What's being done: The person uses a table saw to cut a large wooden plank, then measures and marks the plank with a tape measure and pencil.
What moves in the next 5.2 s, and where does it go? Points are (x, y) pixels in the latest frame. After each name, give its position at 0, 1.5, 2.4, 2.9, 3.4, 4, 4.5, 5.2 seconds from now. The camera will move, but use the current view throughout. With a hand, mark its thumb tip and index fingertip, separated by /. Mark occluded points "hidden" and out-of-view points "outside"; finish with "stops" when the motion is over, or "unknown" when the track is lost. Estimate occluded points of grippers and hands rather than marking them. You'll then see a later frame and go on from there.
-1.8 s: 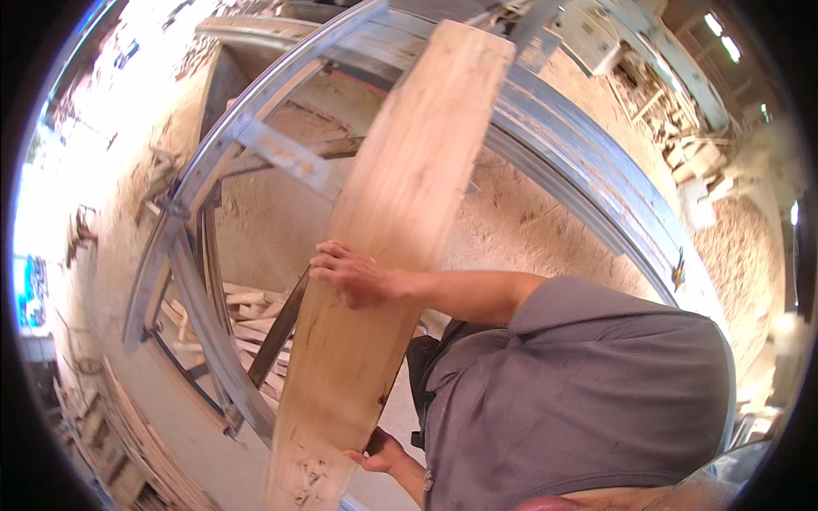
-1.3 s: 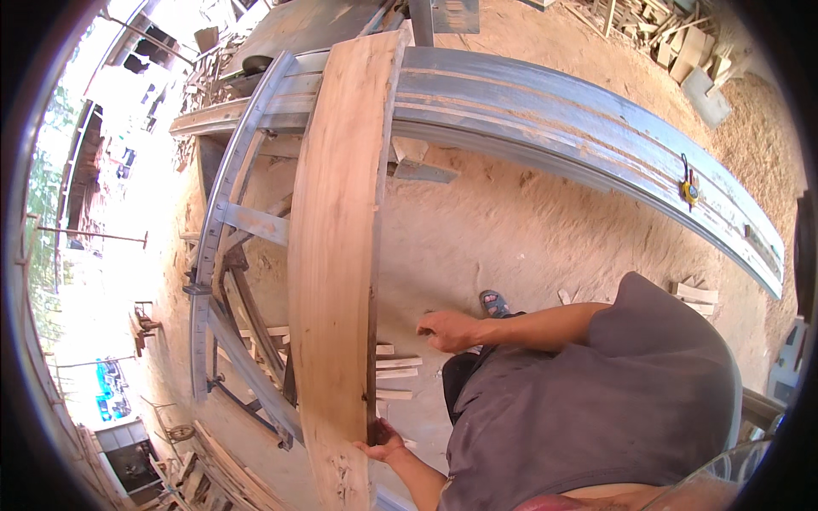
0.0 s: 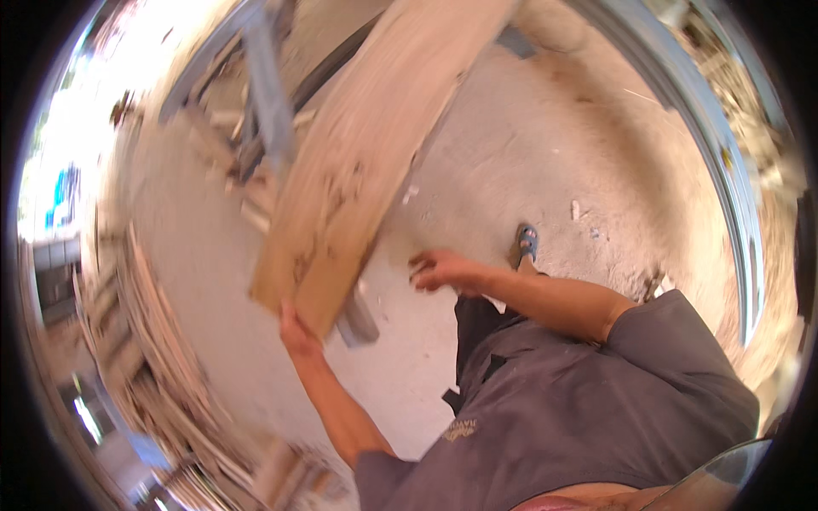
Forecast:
large wooden plank: (383, 109) (577, 162) (657, 192) (652, 211) (676, 233) (688, 158) (687, 132) (714, 180)
yellow tape measure with red pencil: (727, 158) (727, 158) (727, 158) (727, 158) (727, 158) (727, 158) (727, 158) (738, 183)
left hand: (285, 303)/(291, 290) (528, 312)/(524, 302) (626, 296)/(619, 287) (631, 300)/(621, 294) (658, 279)/(651, 273) (701, 198)/(691, 196) (703, 209)/(698, 212) (718, 190)/(710, 193)
right hand: (413, 282)/(410, 264) (577, 338)/(581, 319) (615, 330)/(609, 316) (619, 354)/(615, 336) (652, 345)/(651, 330) (694, 327)/(692, 315) (733, 203)/(736, 181) (737, 189)/(737, 180)

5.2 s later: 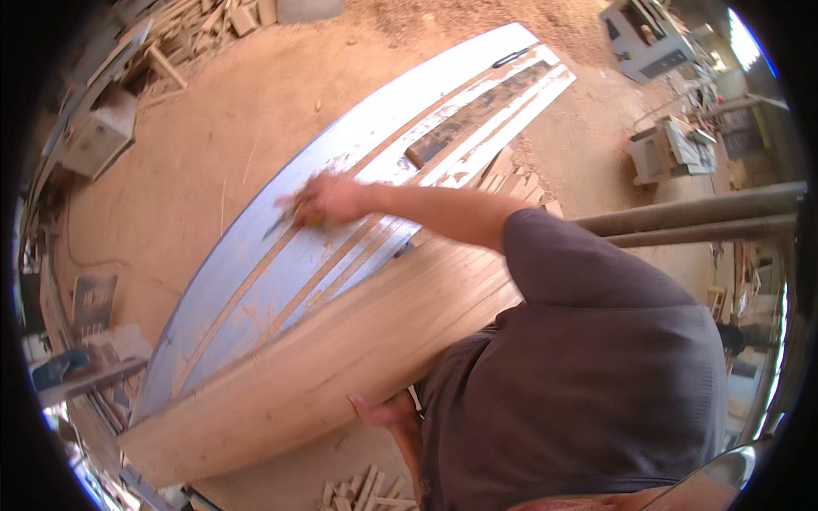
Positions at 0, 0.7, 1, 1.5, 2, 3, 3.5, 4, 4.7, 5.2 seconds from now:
large wooden plank: (332, 370) (255, 359) (220, 368) (184, 375) (184, 375) (178, 376) (195, 353) (200, 336) (194, 352) (164, 381)
yellow tape measure with red pencil: (308, 213) (408, 89) stops
left hand: (350, 396)/(352, 365) (320, 345)/(321, 331) (279, 348)/(281, 330) (243, 347)/(249, 375) (239, 352)/(245, 378) (220, 367)/(226, 389) (224, 376)/(224, 397) (219, 389)/(217, 407) (228, 387)/(222, 408) (195, 377)/(187, 393)
right hand: (321, 217)/(305, 220) (451, 143)/(444, 132) (396, 122)/(399, 114) (262, 183)/(264, 179) (253, 205)/(250, 208) (223, 232)/(227, 234) (223, 233)/(230, 236) (242, 226)/(237, 235) (255, 220)/(248, 230) (251, 291)/(231, 294)

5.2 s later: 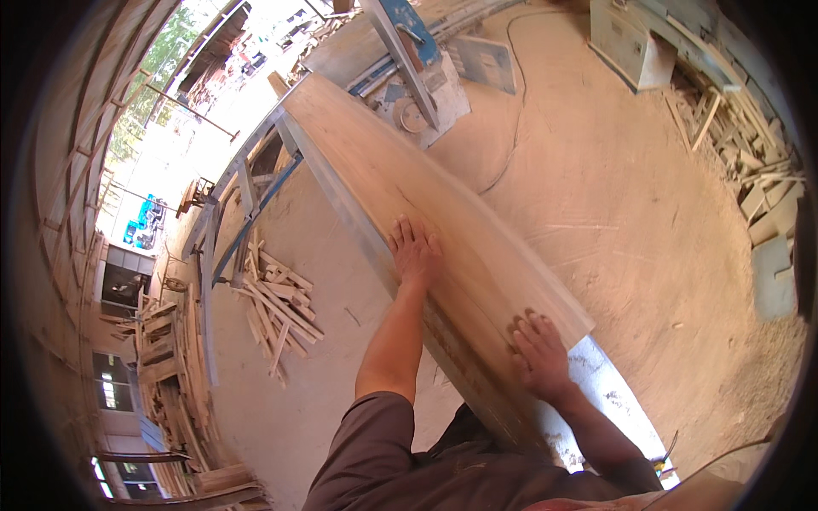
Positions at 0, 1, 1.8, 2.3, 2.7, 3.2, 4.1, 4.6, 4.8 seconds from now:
large wooden plank: (428, 211) (392, 181) (360, 157) (353, 152) (347, 133) (349, 131) (346, 123) (333, 119) (330, 115)
metal sliding saw table: (441, 332) (402, 288) (336, 204) (329, 200) (321, 174) (318, 165) (322, 164) (321, 166) (318, 158)
left hand: (433, 237)/(414, 220) (417, 217)/(397, 202) (394, 179)/(378, 170) (386, 166)/(371, 157) (368, 146)/(354, 137) (365, 144)/(351, 135) unknown
right hand: (524, 353)/(524, 332) (485, 326)/(488, 288) (448, 265)/(449, 235) (435, 243)/(433, 212) (433, 235)/(432, 206) (426, 228)/(428, 201) (405, 204)/(406, 182) (388, 184)/(388, 163) (381, 176)/(380, 155)

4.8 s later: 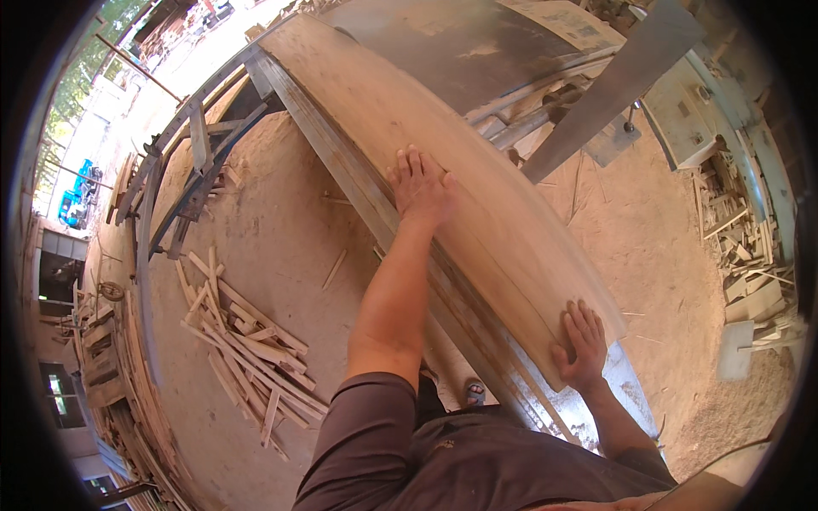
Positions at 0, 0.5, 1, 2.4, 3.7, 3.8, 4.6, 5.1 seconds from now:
large wooden plank: (441, 166) (408, 131) (384, 105) (385, 92) (364, 77) (362, 76) (350, 56) (343, 49)
metal sliding saw table: (447, 287) (446, 268) (441, 251) (395, 259) (388, 233) (389, 237) (384, 242) (379, 239)
left hand: (448, 176)/(419, 152) (414, 134)/(391, 116) (394, 112)/(372, 97) (374, 97)/(364, 90) (345, 68)/(337, 64) (343, 66)/(336, 62) (328, 118)/(325, 112) (315, 109)/(314, 105)
right hand: (562, 346)/(568, 316) (529, 291)/(532, 258) (502, 250)/(504, 218) (495, 236)/(497, 205) (432, 148)/(436, 122) (427, 142)/(431, 115) (407, 113)/(413, 93) (386, 93)/(392, 76)

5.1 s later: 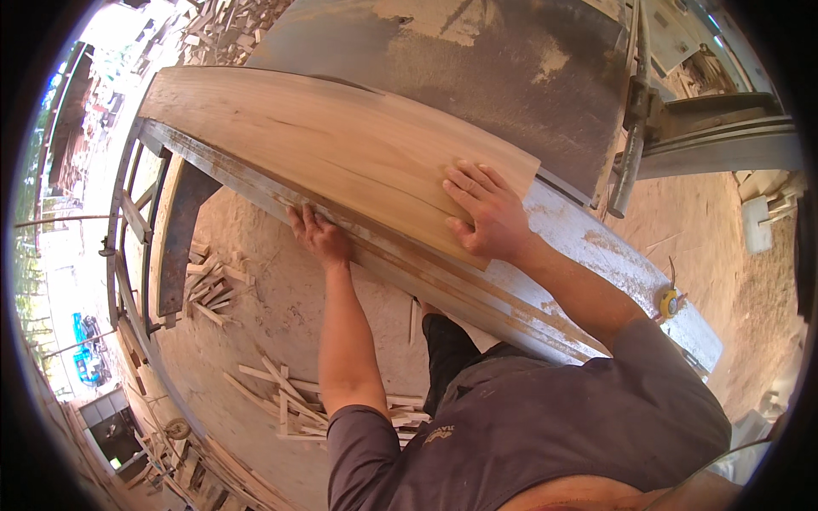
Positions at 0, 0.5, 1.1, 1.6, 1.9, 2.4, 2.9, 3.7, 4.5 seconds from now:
large wooden plank: (332, 147) (306, 130) (269, 118) (247, 112) (253, 108) (227, 113) (208, 134) (181, 238) (399, 264)
metal sliding saw table: (428, 268) (426, 258) (425, 238) (423, 223) (414, 236) (384, 232) (404, 118) stops
left hand: (315, 214)/(305, 203) (274, 194)/(267, 186) (249, 175)/(244, 168) (265, 182)/(259, 180) (264, 191)/(255, 190) (249, 191)/(241, 193) (250, 218)/(273, 207) (240, 308)/(263, 295) (392, 374)/(399, 358)
right hand: (457, 218)/(451, 185) (385, 185)/(380, 153) (329, 153)/(328, 127) (334, 140)/(327, 121) (332, 146)/(327, 125) (317, 157)/(315, 139) (332, 174)/(345, 140) (319, 340)/(322, 315) (377, 459)/(376, 457)

